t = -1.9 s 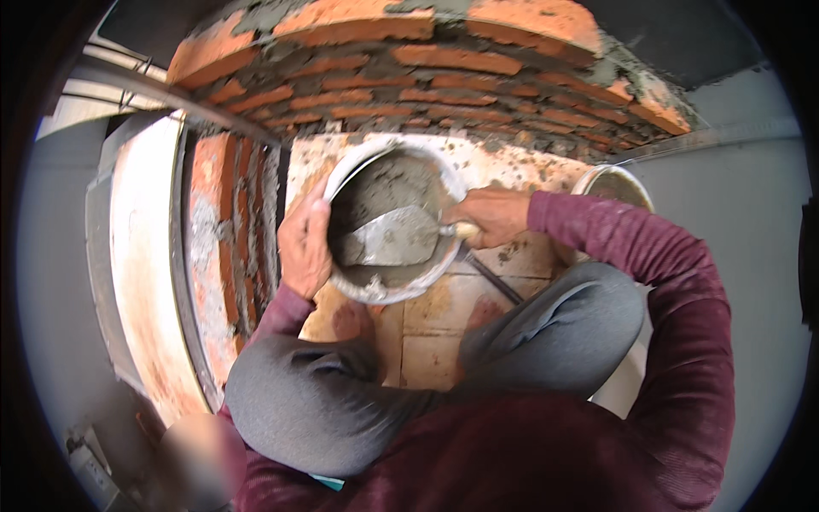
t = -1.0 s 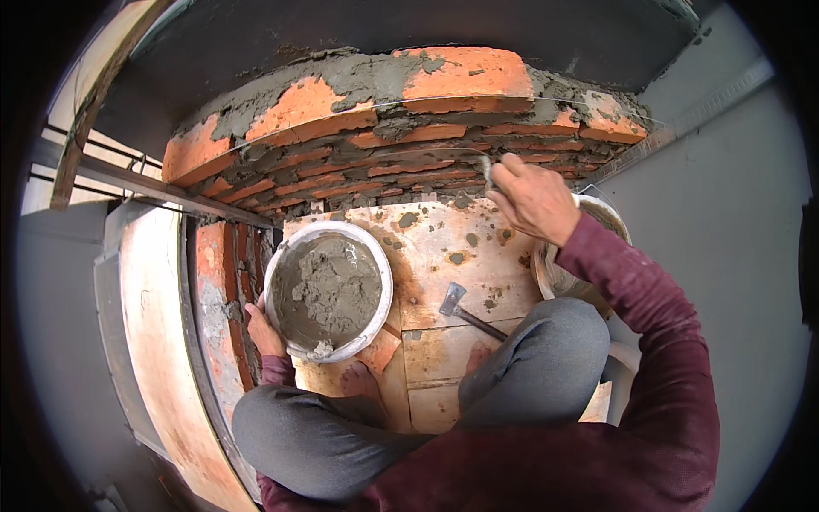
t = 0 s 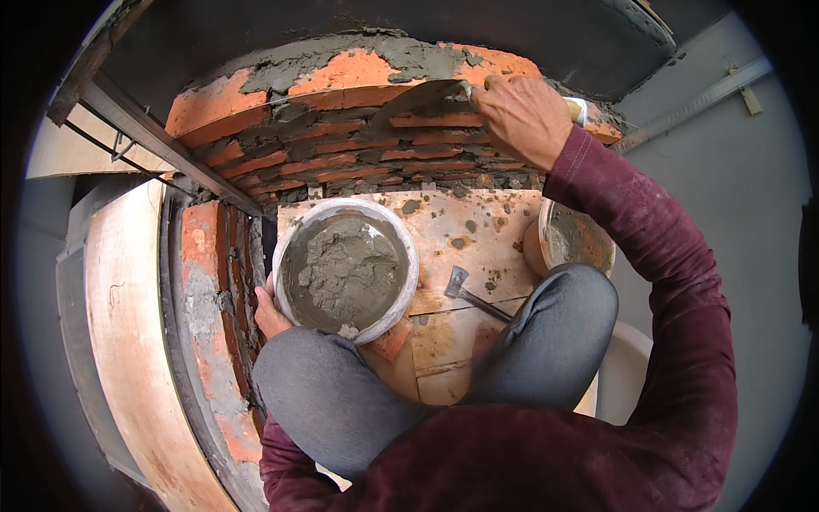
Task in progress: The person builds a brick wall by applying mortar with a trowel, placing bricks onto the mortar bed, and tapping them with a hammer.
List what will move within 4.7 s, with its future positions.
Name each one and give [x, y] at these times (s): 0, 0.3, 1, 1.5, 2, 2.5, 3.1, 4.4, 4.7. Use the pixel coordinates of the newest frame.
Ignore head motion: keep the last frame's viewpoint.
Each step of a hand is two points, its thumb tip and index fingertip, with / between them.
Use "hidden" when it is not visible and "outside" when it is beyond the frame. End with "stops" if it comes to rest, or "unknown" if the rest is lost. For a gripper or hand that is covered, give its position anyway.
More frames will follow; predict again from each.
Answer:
steel trowel with wooden handle: [454, 93] [485, 99] [485, 198] [402, 266] [423, 262] [439, 232] [432, 284] [583, 174] [517, 163]
white bucket of mortar: [346, 271] [350, 272] [362, 268] [369, 256] [386, 255] [391, 255] [389, 256] [333, 259] [356, 252]
left hand: [252, 288]/[272, 274] [266, 289]/[276, 273] [295, 264]/[293, 247] [318, 223]/[318, 208] [336, 220]/[336, 204] [344, 221]/[345, 204] [324, 227]/[328, 210] [269, 233]/[277, 225] [286, 218]/[299, 211]
right hand: [484, 104]/[501, 111] [521, 117]/[534, 110] [526, 219]/[531, 210] [445, 259]/[448, 250] [466, 276]/[462, 262] [467, 252]/[475, 240] [452, 290]/[457, 293] [590, 182]/[578, 188] [520, 176]/[505, 185]

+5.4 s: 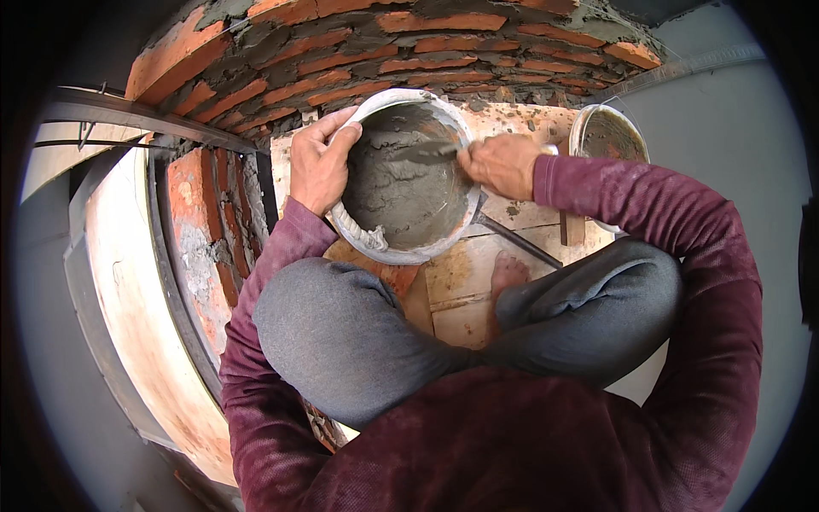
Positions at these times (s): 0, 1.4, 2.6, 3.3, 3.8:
steel trowel with wooden handle: [442, 152] [489, 188] [636, 81] [470, 129] [453, 149]
white bucket of mortar: [403, 177] [384, 173] [340, 181] [400, 181] [404, 180]
left hand: [358, 126]/[360, 110] [277, 146]/[299, 137] [255, 166]/[271, 157] [359, 127]/[363, 114] [361, 128]/[363, 115]
right hand: [480, 163]/[482, 150] [518, 190]/[516, 202] [641, 103]/[634, 117] [535, 150]/[530, 133] [510, 164]/[504, 150]

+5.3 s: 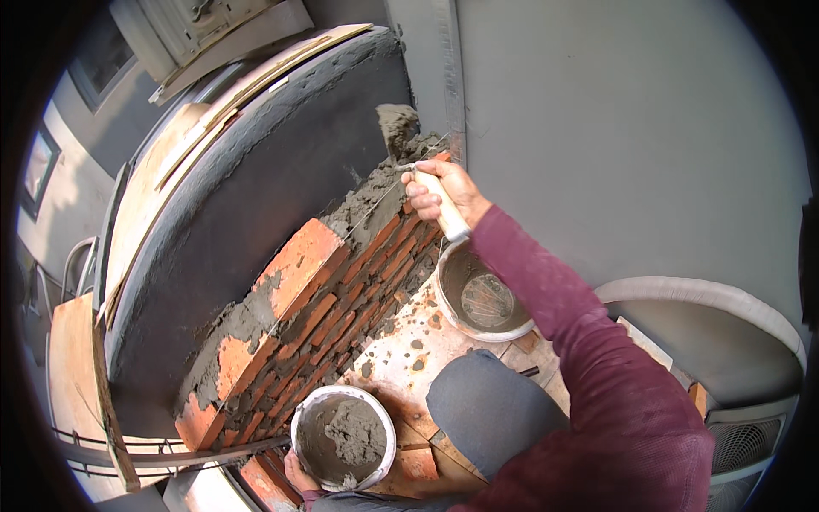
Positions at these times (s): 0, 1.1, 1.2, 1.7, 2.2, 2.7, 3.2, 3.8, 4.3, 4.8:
steel trowel with wooden handle: [413, 166] [427, 211] [423, 215] [383, 364] [390, 397] [409, 423] [384, 386] [434, 132] [459, 210] [454, 216]
left hand: [291, 455]/[296, 448] [291, 456]/[296, 446] [293, 452]/[297, 442] [314, 414]/[312, 405] [322, 409]/[320, 400] [333, 409]/[332, 398] [280, 447]/[293, 438] [282, 461]/[293, 451] [280, 469]/[291, 460] [284, 467]/[297, 462]
right hand: [417, 169]/[409, 183] [429, 221]/[425, 234] [426, 221]/[423, 234] [430, 359]/[421, 346] [419, 388]/[416, 382] [433, 417]/[429, 414] [432, 374]/[422, 377] [464, 141]/[456, 136] [473, 213]/[473, 228] [470, 221]/[476, 236]

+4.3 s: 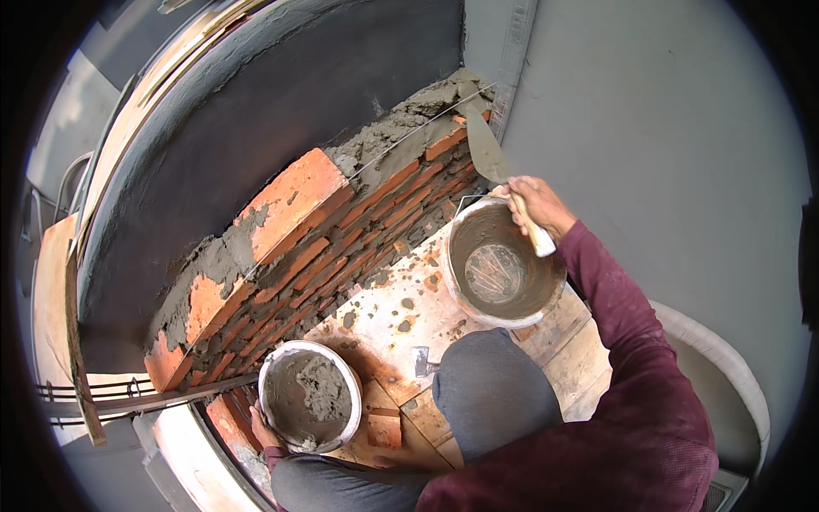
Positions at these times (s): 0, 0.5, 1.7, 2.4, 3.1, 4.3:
steel trowel with wooden handle: [496, 170] [489, 175] [394, 356] stops
white bucket of mortar: [311, 397] [310, 397] [362, 377] [368, 357] stops
orange clay brick: hidden hidden [667, 478] [646, 460] [653, 455] [420, 81]
left hand: [247, 408]/[260, 397] [251, 407]/[266, 402] [280, 310]/[288, 303] [241, 306]/[237, 308] [541, 335]/[559, 291] [393, 103]/[397, 41]
right hand: [511, 178]/[507, 194] [505, 185]/[507, 204] [515, 390]/[506, 377] [632, 472]/[644, 479] [665, 460]/[678, 449] [477, 387]/[469, 362]

